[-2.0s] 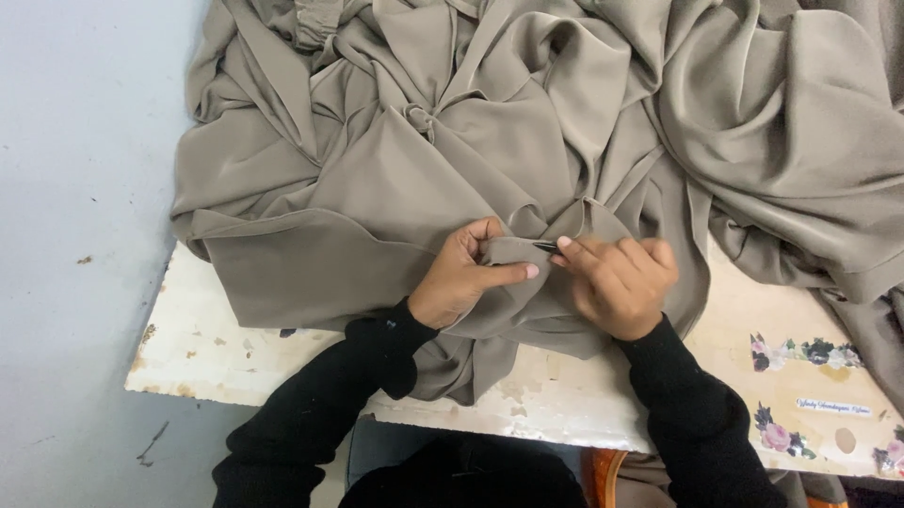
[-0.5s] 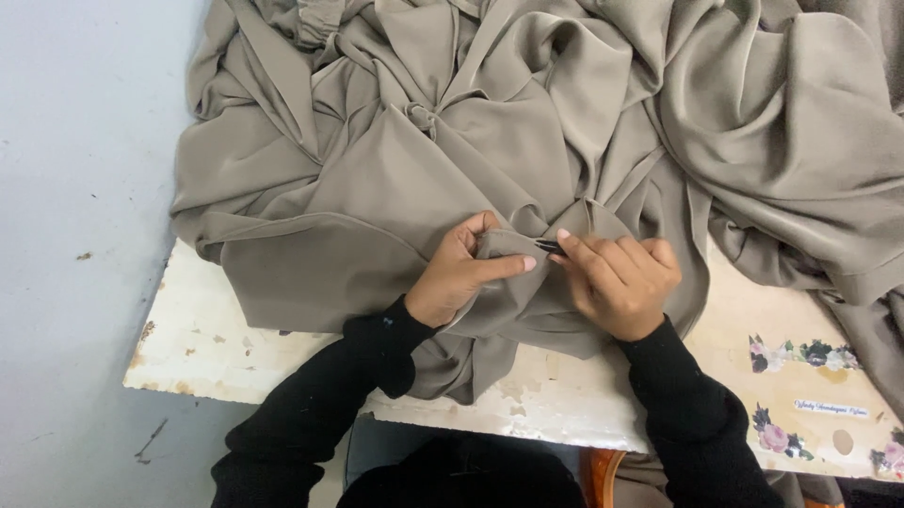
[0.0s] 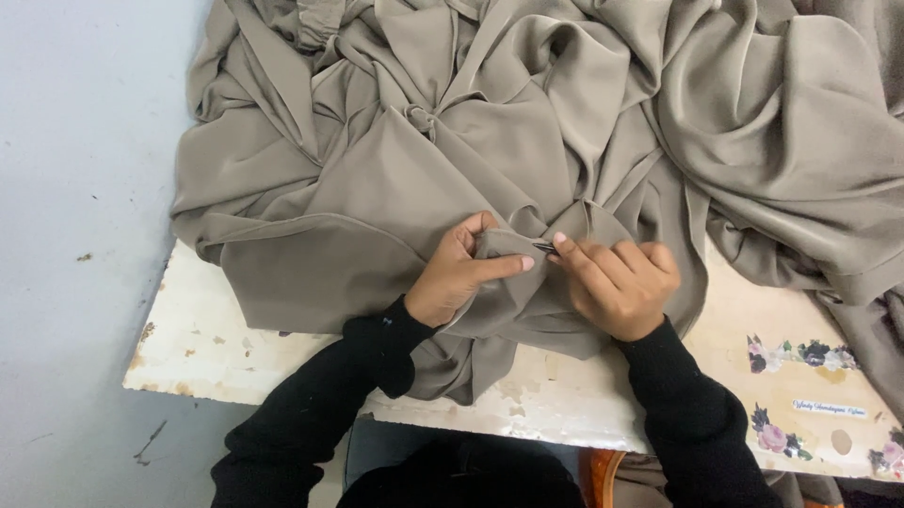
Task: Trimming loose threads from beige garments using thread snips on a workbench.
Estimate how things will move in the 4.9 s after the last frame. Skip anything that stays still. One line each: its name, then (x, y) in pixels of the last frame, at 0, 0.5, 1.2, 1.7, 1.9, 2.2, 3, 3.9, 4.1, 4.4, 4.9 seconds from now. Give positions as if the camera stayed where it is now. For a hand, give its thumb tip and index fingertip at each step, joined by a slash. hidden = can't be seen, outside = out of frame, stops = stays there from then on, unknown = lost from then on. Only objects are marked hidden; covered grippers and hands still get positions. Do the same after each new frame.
thread snips with teal handle: (548, 248) (550, 252) (625, 247) (571, 254) (565, 252) (550, 252) (547, 253) (570, 257) (566, 254) (577, 260) (566, 260)
left hand: (543, 268)/(511, 251) (542, 269)/(512, 253) (522, 248)/(471, 250) (516, 239)/(486, 233) (517, 248)/(496, 235) (515, 248)/(498, 227) (520, 256)/(511, 232) (503, 241)/(496, 217) (496, 239)/(490, 218) (504, 240)/(498, 214) (517, 244)/(502, 210)
right hand: (564, 248)/(560, 242) (554, 251)/(557, 239) (578, 239)/(581, 233) (553, 251)/(563, 234) (552, 252)/(557, 237) (553, 256)/(557, 241) (555, 258)/(558, 250) (557, 257)/(570, 242) (562, 254)/(573, 240) (558, 259)/(567, 243) (552, 259)/(560, 240)

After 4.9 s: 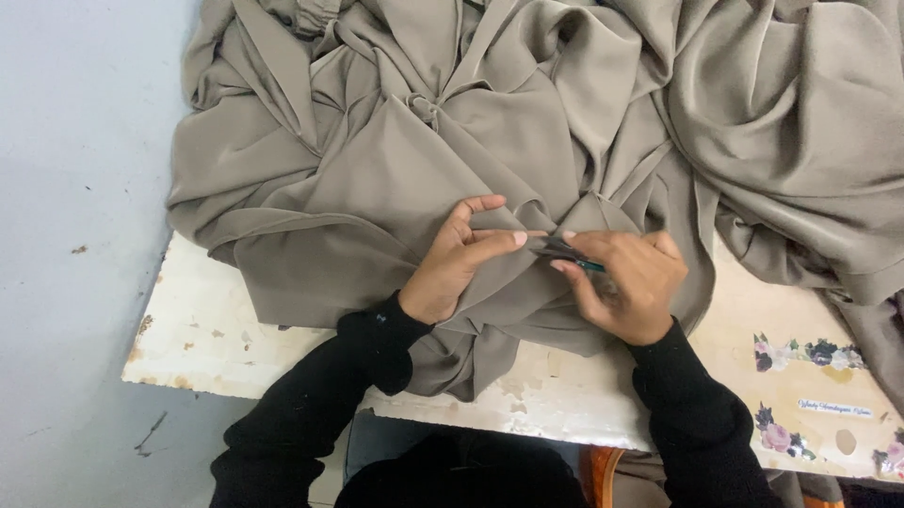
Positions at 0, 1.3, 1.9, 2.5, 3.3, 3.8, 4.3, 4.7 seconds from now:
thread snips with teal handle: (571, 255) (554, 253) (565, 257) (549, 260) (546, 258) (546, 258) (581, 270) (612, 251)
left hand: (521, 239)/(505, 203) (519, 247)/(518, 200) (524, 241)/(502, 199) (518, 247)/(504, 202) (516, 246)/(502, 200) (516, 248)/(502, 199) (522, 253)/(520, 207) (536, 256)/(499, 245)
right hand: (556, 255)/(564, 235) (555, 264)/(559, 242) (550, 263)/(559, 242) (550, 268)/(557, 250) (557, 261)/(558, 247) (557, 261)/(559, 250) (561, 266)/(564, 252) (577, 238)/(584, 236)

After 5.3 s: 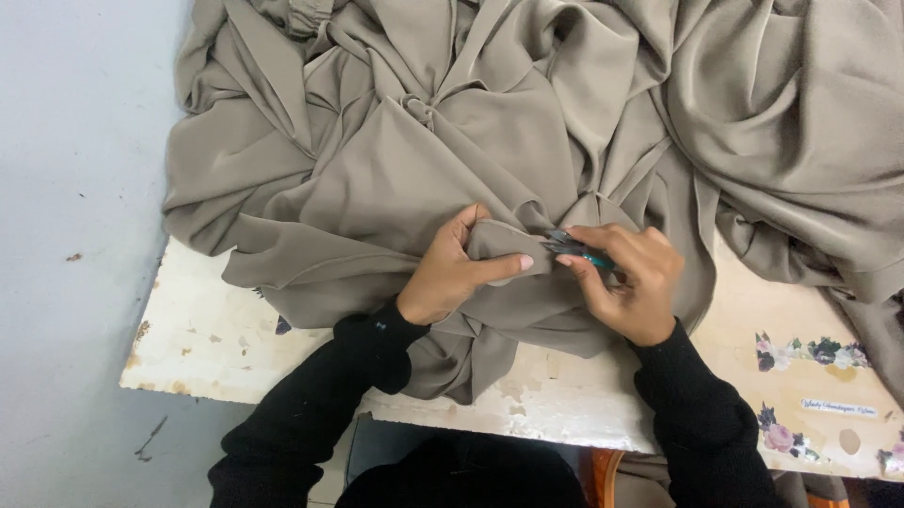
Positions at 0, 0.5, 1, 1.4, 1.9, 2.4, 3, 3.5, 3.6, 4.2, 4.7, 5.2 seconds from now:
thread snips with teal handle: (582, 253) (593, 247) (592, 253) (573, 255) (561, 256) (553, 252) (595, 248) (600, 258) (592, 253) (564, 254) (552, 256) (542, 258)
left hand: (537, 268)/(503, 244) (532, 265)/(500, 241) (531, 264)/(500, 240) (533, 268)/(503, 249) (533, 268)/(503, 253) (531, 267)/(506, 253) (534, 275)/(505, 262) (515, 230)/(476, 240) (508, 230)/(478, 233) (505, 239)/(491, 228) (512, 250)/(513, 227) (513, 250)/(519, 221)
right hand: (559, 248)/(566, 233) (570, 245)/(580, 235) (559, 255)/(583, 240) (552, 253)/(576, 252) (545, 254)/(566, 255) (545, 254)/(563, 255) (558, 251)/(578, 235) (586, 241)/(577, 241) (566, 250)/(576, 236) (558, 256)/(565, 246) (550, 261)/(559, 250) (555, 258)/(555, 252)

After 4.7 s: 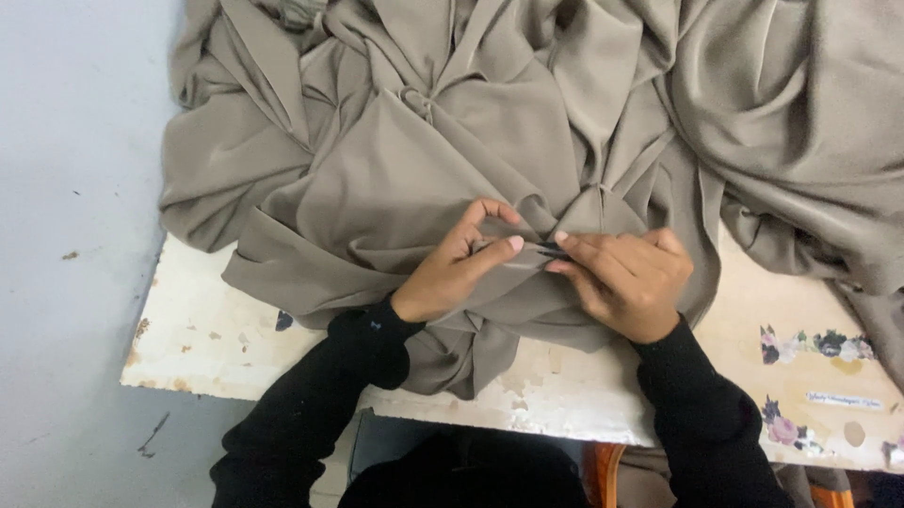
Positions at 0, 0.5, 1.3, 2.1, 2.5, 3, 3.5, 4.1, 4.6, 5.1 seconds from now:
thread snips with teal handle: (554, 251) (544, 254) (586, 265) (587, 259) (557, 255) (544, 255) (612, 252) (762, 197) (532, 251) outside
beige garment: (455, 212) (452, 212) (454, 213) (453, 214) (454, 212) (452, 214) (454, 218) (485, 217) (479, 214) (514, 192)
left hand: (513, 246)/(515, 222) (515, 246)/(521, 216) (519, 247)/(514, 204) (515, 235)/(506, 186) (511, 242)/(504, 198) (506, 240)/(507, 200) (458, 274)/(475, 241) (415, 255)/(420, 250) (481, 263)/(494, 243) (445, 273)/(450, 264)
right hand: (552, 257)/(561, 246) (557, 253)/(557, 247) (564, 259)/(568, 257) (557, 254)/(569, 238) (550, 258)/(556, 242) (565, 253)/(555, 250) (589, 236)/(585, 246) (744, 172)/(755, 194) (490, 260)/(490, 240) outside/(884, 55)

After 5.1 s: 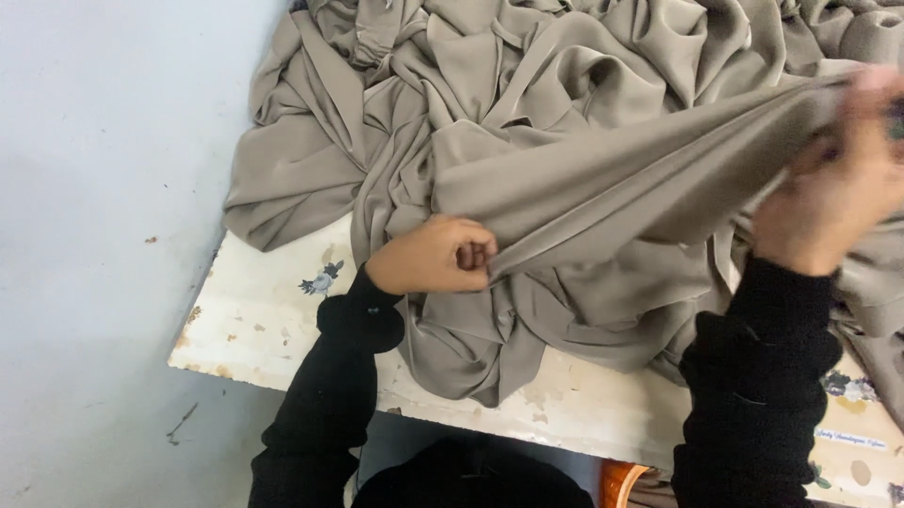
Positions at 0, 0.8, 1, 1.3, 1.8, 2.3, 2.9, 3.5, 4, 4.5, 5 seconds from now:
thread snips with teal handle: (894, 124) (680, 176) (640, 186) (588, 198) (596, 200) (605, 203) (601, 239) (594, 286) (560, 245) (641, 251) (710, 256)
beige garment: (551, 212) (505, 210) (517, 182) (511, 197) (513, 194) (522, 189) (516, 221) (565, 215) (521, 188) (549, 163) (541, 223)
left hand: (485, 279)/(488, 272) (288, 126)/(296, 113) (287, 125)/(293, 110) (303, 125)/(284, 104) (323, 146)/(272, 88) (307, 147)/(241, 86) (344, 162)/(316, 129) (522, 333)/(529, 349) unknown
right hand: (868, 75)/(868, 119) (791, 217)/(772, 165) (776, 117)/(849, 112) (561, 202)/(575, 174) (758, 199)/(777, 202) (612, 219)/(601, 190) (635, 295)/(630, 301) (580, 298)/(579, 259) (532, 269)/(541, 198) outside (687, 251)/(676, 235)

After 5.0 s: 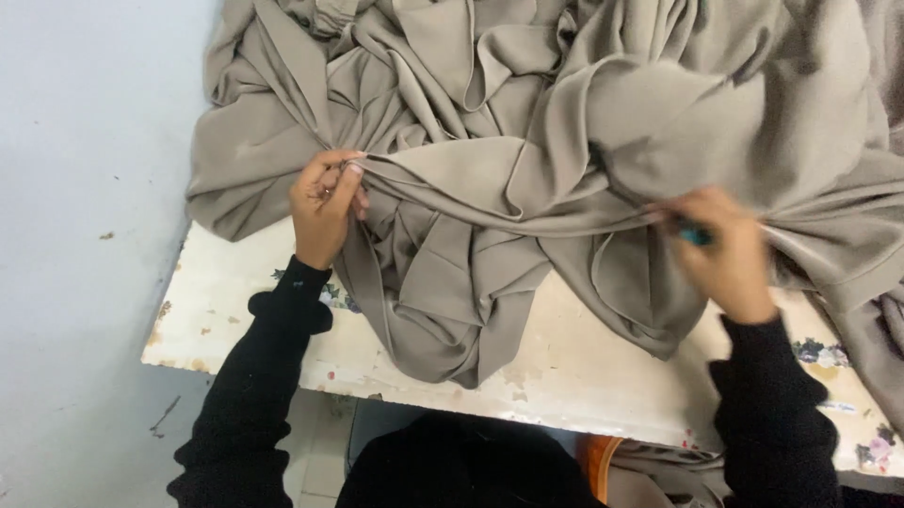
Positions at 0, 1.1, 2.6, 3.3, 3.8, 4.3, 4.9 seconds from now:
thread snips with teal handle: (689, 231) (574, 372) hidden (626, 313) (559, 303) (588, 312) (618, 322)
beige garment: (516, 205) (507, 212) (508, 224) (493, 241) (487, 232) (542, 240) (535, 243)
left hand: (353, 169)/(359, 162) (315, 148)/(291, 108) (492, 294)/(487, 242) (260, 225)/(250, 236) (239, 147)/(252, 185) (351, 188)/(389, 169) (345, 182)/(372, 152)
right hand: (666, 228)/(655, 211) (570, 366)/(572, 348) (638, 327)/(637, 353) (569, 307)/(623, 254) (531, 308)/(573, 250) (795, 218)/(832, 188) (619, 324)/(606, 303)

